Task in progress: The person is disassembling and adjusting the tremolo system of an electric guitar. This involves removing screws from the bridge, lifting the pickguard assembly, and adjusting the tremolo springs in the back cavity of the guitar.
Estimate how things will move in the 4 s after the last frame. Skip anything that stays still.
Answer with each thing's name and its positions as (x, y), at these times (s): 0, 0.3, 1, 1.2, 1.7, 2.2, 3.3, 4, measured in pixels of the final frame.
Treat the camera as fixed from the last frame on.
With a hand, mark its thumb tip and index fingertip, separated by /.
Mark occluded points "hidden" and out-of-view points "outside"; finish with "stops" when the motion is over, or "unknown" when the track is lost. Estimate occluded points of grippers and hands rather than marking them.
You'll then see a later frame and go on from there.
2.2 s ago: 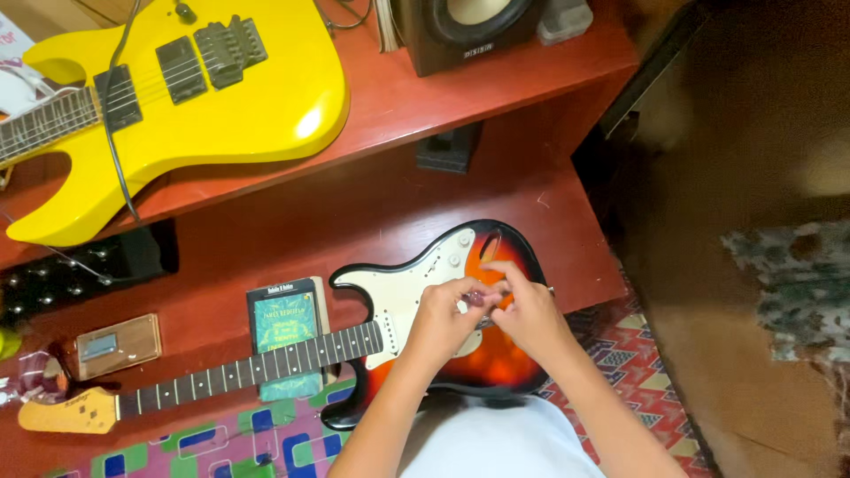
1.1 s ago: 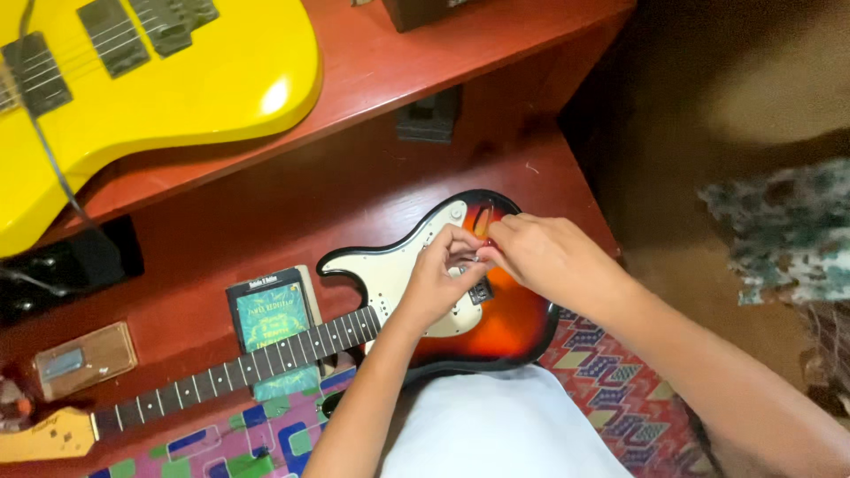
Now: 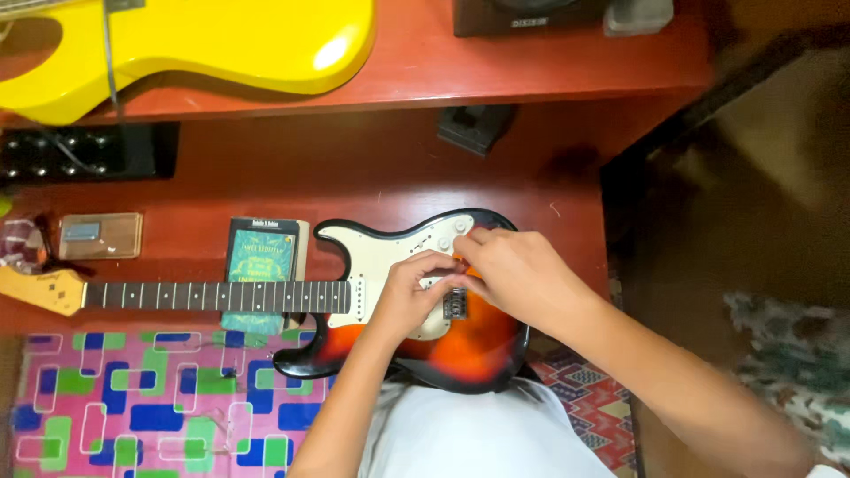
red-handled screwdriver: (460, 267) (463, 266) (454, 273) (453, 274) (448, 273) (445, 281) (441, 262) (29, 398)
left hand: (456, 277)/(462, 268) (466, 287)/(474, 278) (453, 282)/(453, 274) (454, 282)/(466, 276) (454, 287)/(463, 280) (449, 292)/(455, 289) (421, 287)/(440, 276) (20, 421)/(45, 410)
right hand: (463, 272)/(477, 264) (470, 266)/(485, 273) (469, 286)/(469, 284) (461, 271)/(480, 282) (453, 276)/(472, 286) (454, 280)/(469, 281) (429, 280)/(454, 270) (16, 413)/(40, 394)

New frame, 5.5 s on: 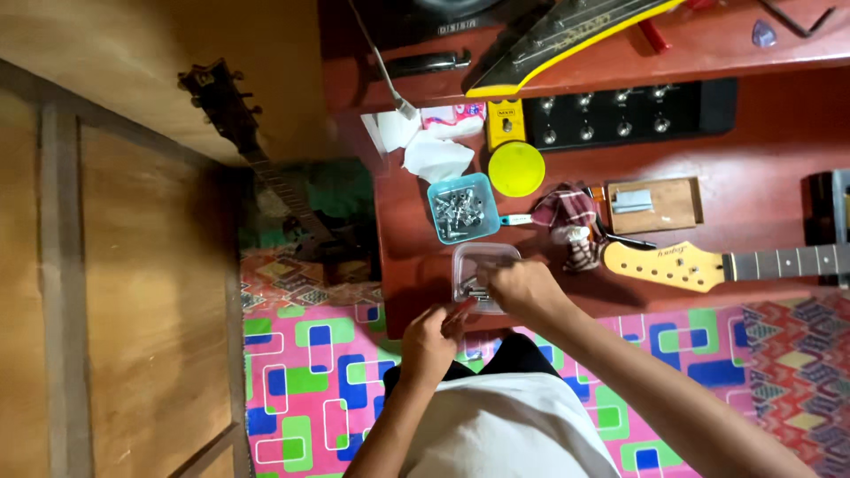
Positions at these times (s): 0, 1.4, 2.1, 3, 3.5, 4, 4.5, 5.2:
red-handled screwdriver: (458, 312) (444, 328) (436, 345) (529, 306) outside outside outside outside
small silver screw: hidden hidden hidden (570, 306) outside outside outside outside
left hand: (464, 317)/(459, 311) (446, 332)/(447, 319) (441, 349)/(436, 354) (570, 313)/(566, 299) outside outside outside outside
right hand: (489, 277)/(481, 275) (489, 288)/(493, 291) (496, 285)/(498, 286) (569, 325)/(570, 308) outside outside outside outside

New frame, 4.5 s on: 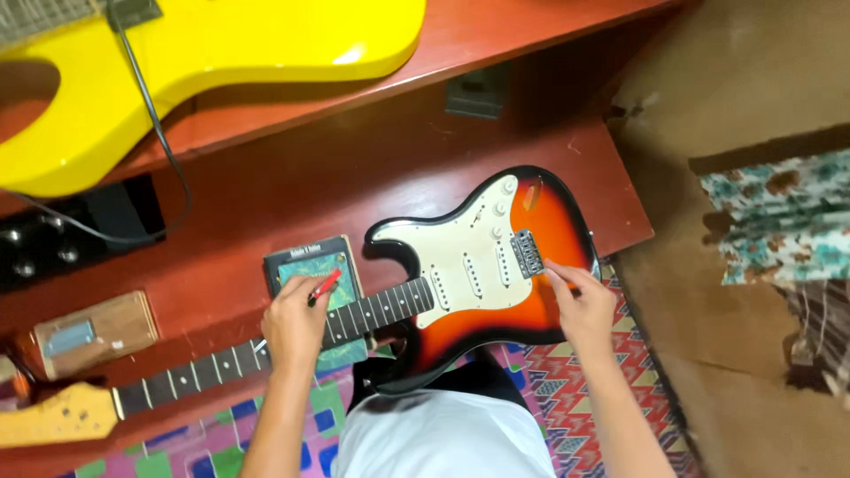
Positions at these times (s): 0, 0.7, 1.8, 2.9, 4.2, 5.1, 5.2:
red-handled screwdriver: (317, 292) (317, 299) (494, 330) (598, 256) (580, 244) (588, 229) (585, 221)
left hand: (327, 292)/(327, 285) (337, 291)/(318, 282) (471, 363)/(478, 305) (524, 263)/(524, 257) (615, 251)/(603, 228) (574, 244)/(595, 220) (580, 248)/(581, 215)
right hand: (548, 273)/(552, 262) (532, 268)/(529, 263) (506, 341)/(485, 310) (600, 257)/(596, 251) (588, 253)/(582, 250) (589, 238)/(586, 231) (584, 236)/(595, 224)

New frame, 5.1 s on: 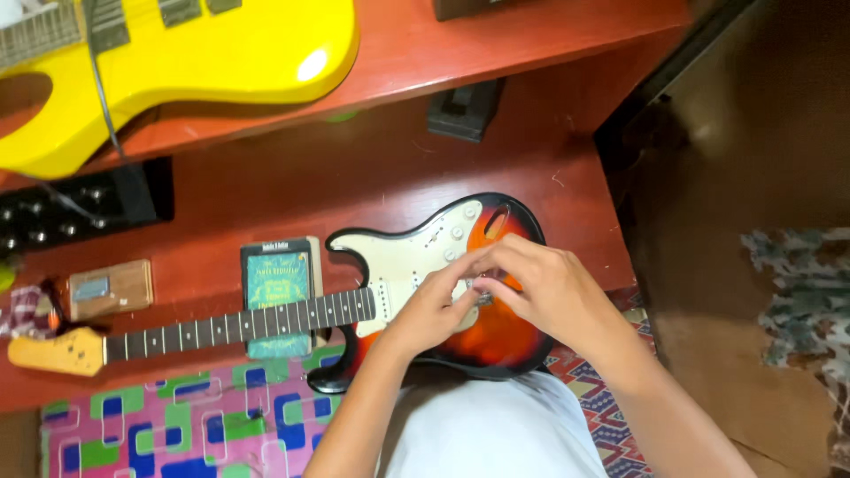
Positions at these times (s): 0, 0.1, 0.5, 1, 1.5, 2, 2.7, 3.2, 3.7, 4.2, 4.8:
left hand: (477, 288)/(503, 266) (485, 292)/(492, 259) (488, 295)/(497, 272) (475, 291)/(483, 290) (478, 280)/(485, 268) (476, 282)/(491, 277) (481, 285)/(488, 283) (482, 275)/(492, 266) (477, 280)/(486, 268) (478, 282)/(481, 273) (487, 287)/(492, 270)
right hand: (484, 284)/(481, 277) (483, 282)/(494, 271) (486, 284)/(493, 275) (466, 279)/(489, 277) (479, 270)/(493, 254) (484, 286)/(489, 278) (481, 272)/(502, 273) (490, 276)/(501, 265) (490, 286)/(496, 282) (495, 285)/(480, 266) (490, 281)/(501, 278)

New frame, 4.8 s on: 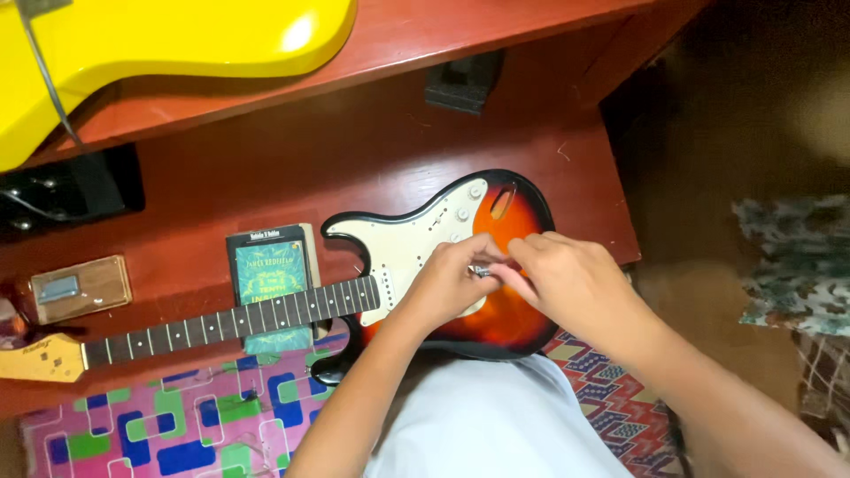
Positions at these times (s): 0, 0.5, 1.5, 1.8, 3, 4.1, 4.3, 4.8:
red-handled screwdriver: (502, 267) (493, 262) (498, 265) (504, 267) (486, 284) (501, 310) (463, 298) (516, 269)
small silver screw: hidden hidden hidden hidden hidden (334, 258) (392, 280) (473, 262)
left hand: (504, 278)/(508, 260) (507, 274)/(511, 272) (488, 272)/(498, 264) (488, 277)/(505, 267) (327, 264)/(348, 269) (317, 264)/(310, 261) (382, 282)/(382, 281) (472, 269)/(474, 266)
right hand: (510, 274)/(520, 270) (508, 259)/(524, 262) (500, 282)/(508, 258) (502, 282)/(517, 281) (475, 291)/(490, 284) (519, 302)/(521, 295) (456, 278)/(444, 273) (487, 271)/(482, 260)

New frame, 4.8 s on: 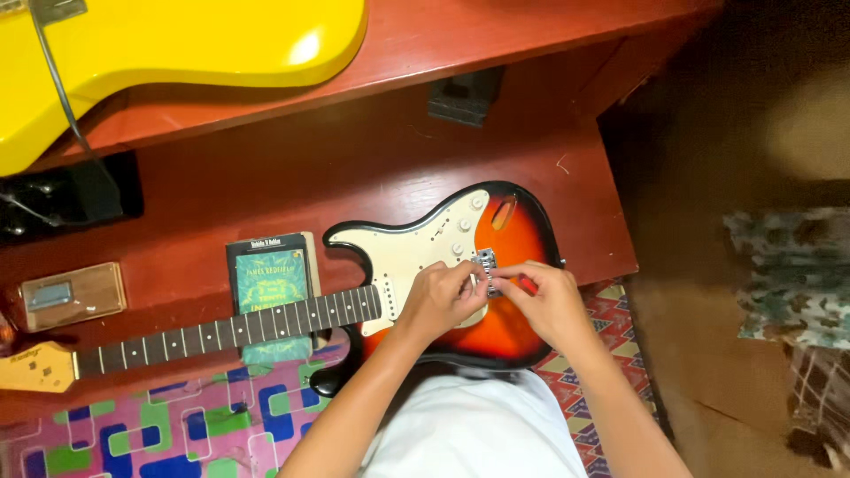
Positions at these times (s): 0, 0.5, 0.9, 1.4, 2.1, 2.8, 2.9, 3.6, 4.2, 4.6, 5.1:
red-handled screwdriver: (526, 284) (508, 274) (508, 276) (503, 276) (560, 277) (551, 281) (549, 280) (539, 286) (525, 271) (529, 264) (529, 265)
left hand: (482, 283)/(483, 280) (472, 287)/(472, 284) (479, 291)/(480, 287) (480, 290)/(482, 286) (484, 289)/(485, 282) (481, 287)/(483, 283) (482, 286)/(483, 283) (449, 307)/(443, 285) (527, 274)/(538, 256) (527, 279)/(518, 234) (517, 279)/(517, 266)
right hand: (496, 286)/(492, 274) (489, 280)/(484, 277) (489, 282)/(486, 278) (496, 280)/(492, 278) (551, 252)/(536, 270) (557, 256)/(539, 285) (554, 256)/(538, 285) (522, 269)/(526, 290) (521, 284)/(527, 291) (537, 284)/(534, 236) (518, 277)/(543, 257)

